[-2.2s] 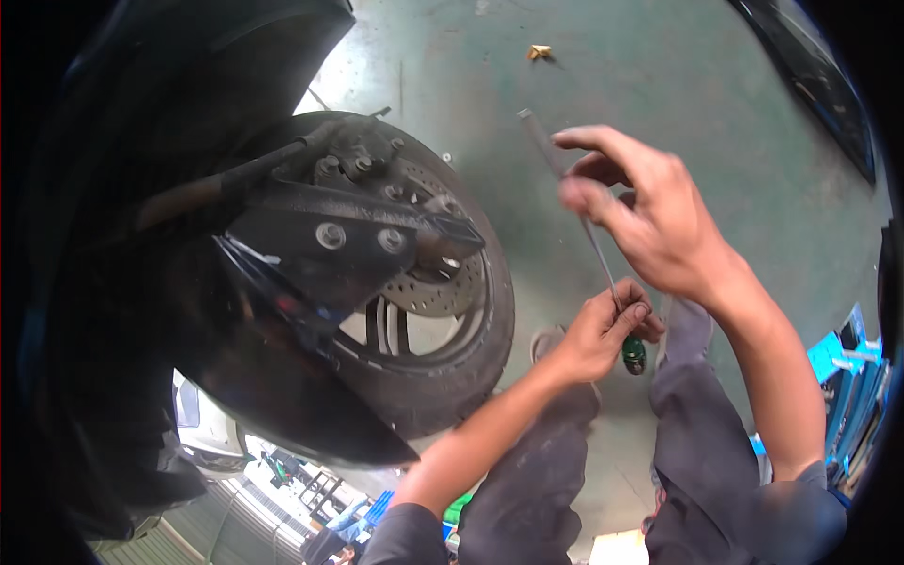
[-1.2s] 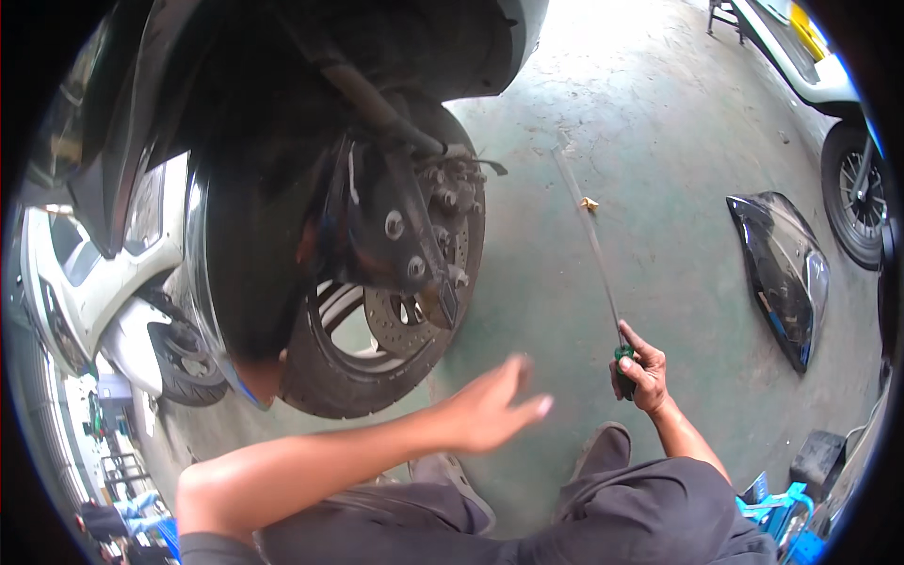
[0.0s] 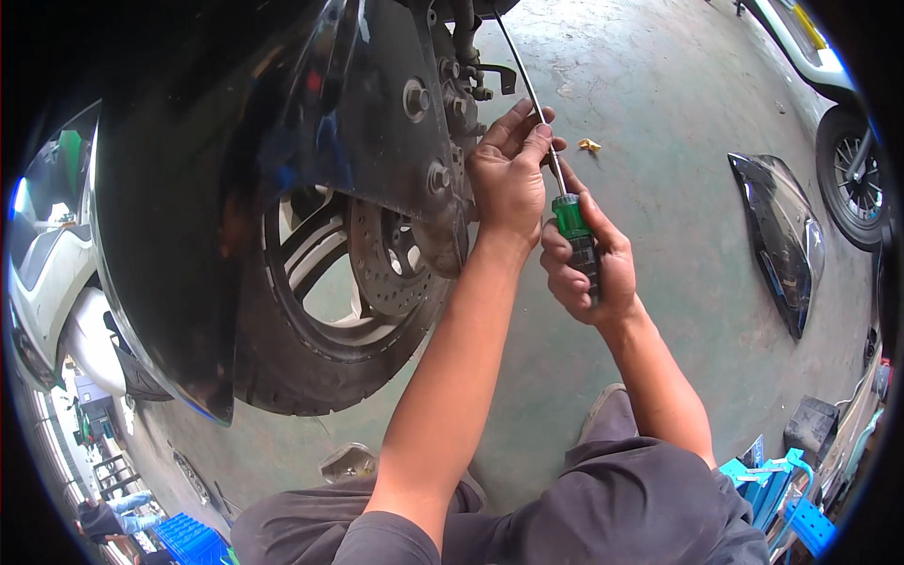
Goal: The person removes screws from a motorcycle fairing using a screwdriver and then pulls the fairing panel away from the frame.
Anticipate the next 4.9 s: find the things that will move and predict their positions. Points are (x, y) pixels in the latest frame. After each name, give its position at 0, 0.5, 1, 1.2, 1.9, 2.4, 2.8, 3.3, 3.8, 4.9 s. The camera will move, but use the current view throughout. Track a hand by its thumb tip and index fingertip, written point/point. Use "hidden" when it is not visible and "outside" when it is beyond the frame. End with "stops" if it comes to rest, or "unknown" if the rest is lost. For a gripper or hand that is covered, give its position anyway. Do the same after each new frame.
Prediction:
long green-handled screwdriver: (555, 162) (553, 161) (560, 165) (569, 163) (574, 167) (575, 166) (564, 170) (560, 172) (576, 201) (745, 234)
left hand: (543, 127)/(535, 103) (535, 130)/(546, 140) (540, 124)/(548, 131) (553, 125)/(567, 130) (554, 123)/(572, 122) (557, 110)/(579, 107) (542, 109)/(549, 105) (536, 96)/(548, 99) (535, 101)/(559, 110) outside
right hand: (590, 192)/(555, 161) (565, 207)/(578, 132) (591, 262)/(564, 230) (577, 261)/(582, 219) (609, 248)/(582, 234) (619, 253)/(597, 236) (604, 282)/(625, 216) (620, 252)/(602, 202) (567, 309)/(609, 264) (720, 502)/(780, 375)

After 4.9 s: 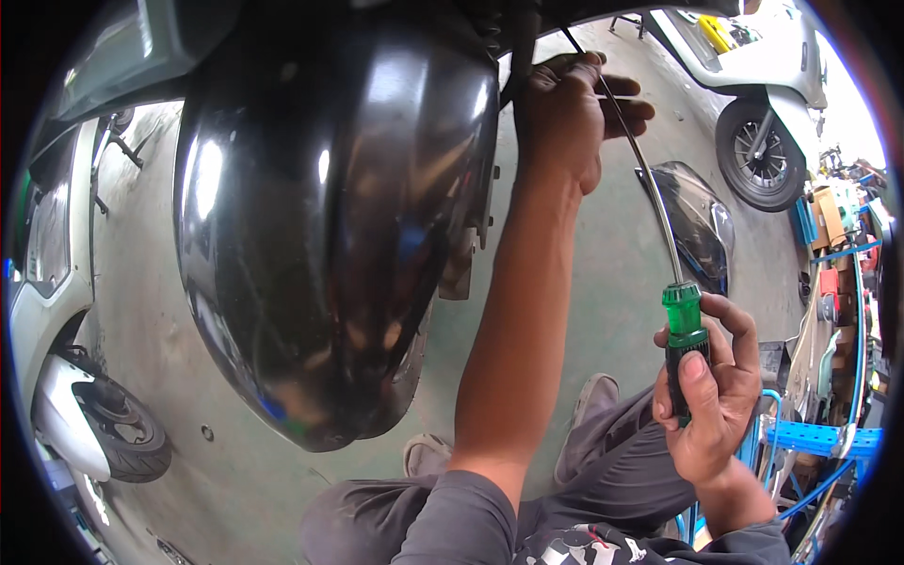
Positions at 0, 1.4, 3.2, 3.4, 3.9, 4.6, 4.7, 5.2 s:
long green-handled screwdriver: (664, 233) (672, 234) (640, 256) (638, 263) (668, 237) (633, 230) (637, 232) (636, 216)
left hand: (589, 57)/(605, 64) (598, 61)/(613, 71) (593, 69)/(606, 60) (589, 76)/(590, 56) (600, 67)/(595, 48) (577, 81)/(568, 55) (577, 80)/(570, 56) (576, 72)/(571, 56)
right hand: (696, 360)/(703, 300) (699, 381)/(702, 308) (655, 398)/(657, 342) (622, 404)/(666, 354) (705, 356)/(701, 294) (642, 379)/(658, 289) (645, 380)/(662, 283) (663, 378)/(667, 275)

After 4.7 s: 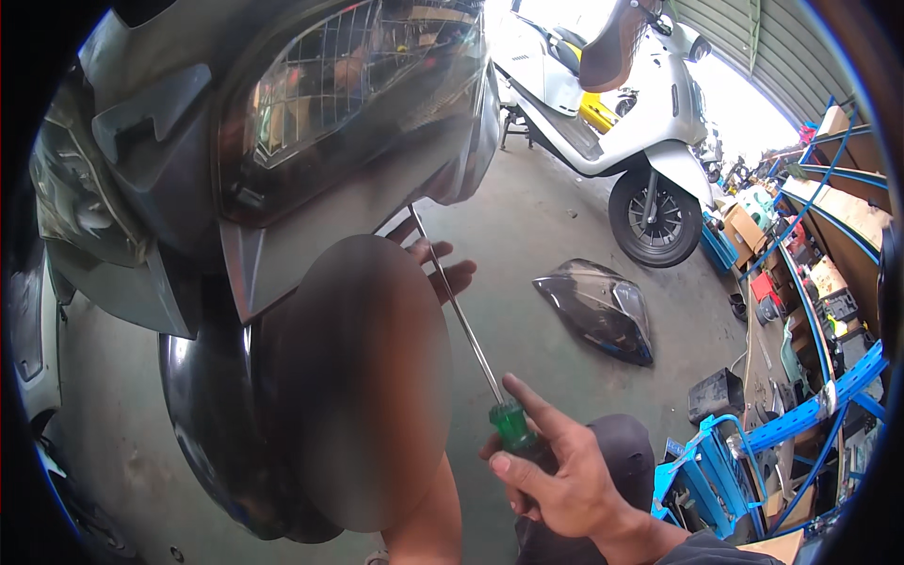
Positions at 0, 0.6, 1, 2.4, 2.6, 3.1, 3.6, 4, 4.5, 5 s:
long green-handled screwdriver: (477, 353) (471, 342) (472, 358) (498, 366) (440, 349) (412, 344) (411, 336) (412, 348) (403, 354) (404, 351)
left hand: (420, 243)/(417, 219) (418, 236)/(417, 219) (406, 235)/(409, 220) (451, 319)/(433, 312) (398, 302)/(395, 297) (384, 295)/(383, 288) (396, 298)/(396, 307) (384, 303)/(395, 304) (374, 316)/(385, 309) (381, 315)/(384, 312)
right hand: (498, 459)/(509, 384) (498, 453)/(506, 378) (490, 451)/(492, 375) (539, 411)/(521, 374) (474, 393)/(461, 362) (433, 387)/(424, 356) (434, 390)/(427, 345) (449, 391)/(436, 369) (423, 359)/(410, 361) (413, 347)/(407, 350)

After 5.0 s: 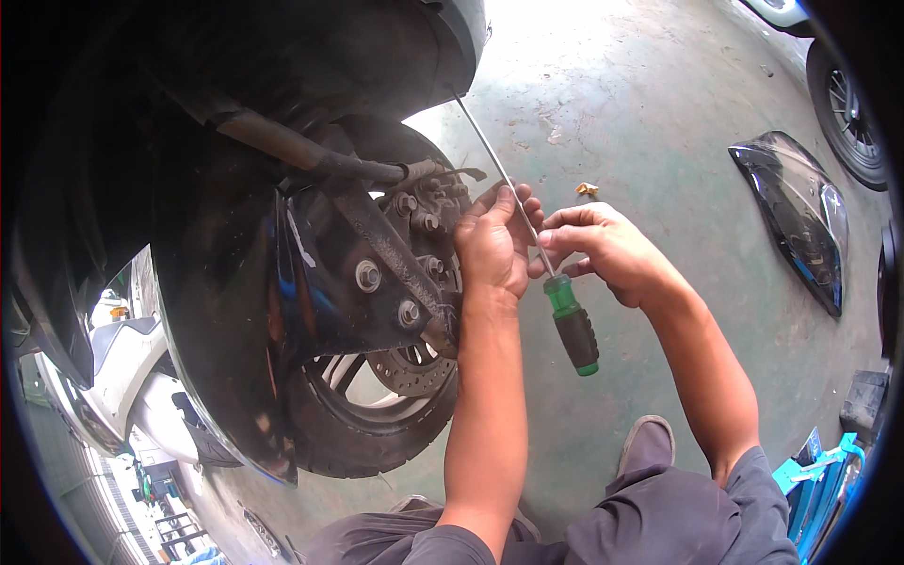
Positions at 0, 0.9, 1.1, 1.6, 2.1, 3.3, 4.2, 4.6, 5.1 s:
long green-handled screwdriver: (535, 240) (577, 314) (607, 368) (613, 341) (627, 334) (659, 296) (541, 556) (386, 328) (364, 321)
metal parts tray: hidden hidden hidden hidden (441, 545) (353, 465) (377, 473) stops
small fairing screw: (455, 95) (497, 177) hidden hidden hidden hidden hidden hidden hidden
left hand: (504, 186)/(513, 181) (480, 173)/(509, 177) (557, 166)/(583, 188) (583, 419)/(569, 416) (406, 538)/(410, 531) (374, 469)/(355, 462) (498, 475)/(499, 428) (371, 321)/(366, 314) (371, 205)/(347, 218)
right hand: (543, 239)/(538, 240) (598, 359)/(606, 353) (621, 382)/(625, 373) (617, 368)/(612, 346) (624, 331)/(618, 321) (647, 290)/(634, 271) outside (400, 389)/(413, 350) (379, 389)/(385, 340)

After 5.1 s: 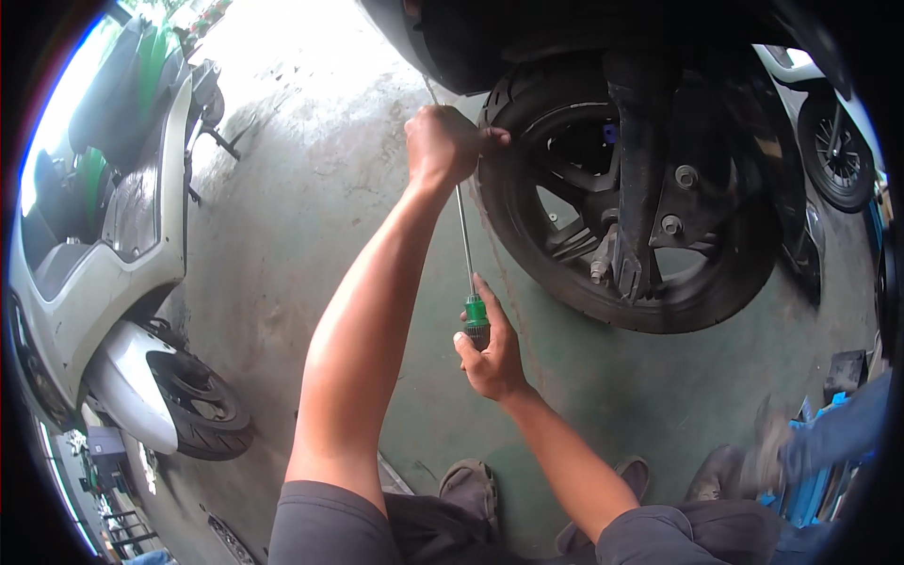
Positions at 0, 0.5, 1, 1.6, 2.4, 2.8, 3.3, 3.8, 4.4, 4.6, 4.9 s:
long green-handled screwdriver: (468, 254) (506, 249) (499, 220) (483, 219) (477, 229) (465, 229) (478, 225) (473, 222) (467, 223) (484, 218) (462, 224)
left hand: (509, 133)/(469, 143) (523, 116)/(477, 125) (521, 122)/(484, 121) (514, 119)/(477, 116) (511, 121)/(477, 115) (505, 113)/(479, 109) (474, 106)/(472, 121) (470, 119)/(455, 122) (470, 111)/(460, 116) (478, 123)/(470, 136) (458, 118)/(466, 127)
right hand: (467, 340)/(479, 283) (491, 312)/(508, 272) (485, 277)/(498, 242) (489, 273)/(479, 249) (472, 280)/(476, 244) (470, 273)/(471, 237) (462, 298)/(477, 269) (470, 297)/(482, 274) (479, 292)/(481, 271) (466, 294)/(499, 259) (475, 223)/(459, 222)

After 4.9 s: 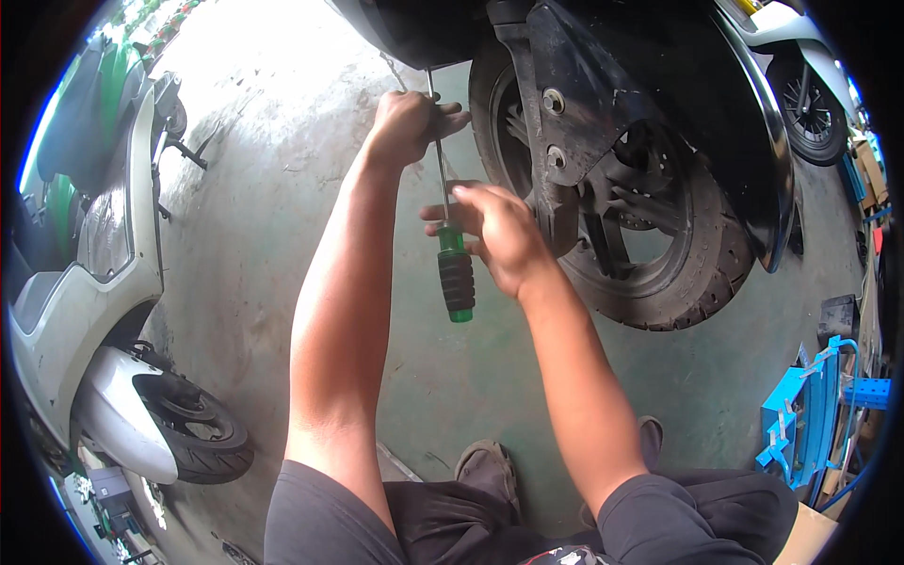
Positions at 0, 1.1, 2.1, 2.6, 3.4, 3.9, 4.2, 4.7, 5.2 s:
long green-handled screwdriver: (445, 198) (453, 266) (366, 250) (355, 244) (324, 217) (394, 233) (465, 214) (529, 179) (568, 146)
left hand: (431, 94)/(439, 103) (415, 108)/(411, 111) outside outside (378, 1)/(379, 16) (371, 9)/(379, 25) (407, 3)/(416, 20) outside outside
right hand: (462, 192)/(443, 194) (475, 351)/(461, 314) (424, 431)/(421, 300) (366, 418)/(393, 284) (415, 426)/(355, 285) (528, 451)/(364, 359) (483, 425)/(497, 312) (567, 451)/(547, 315) (698, 456)/(547, 319)

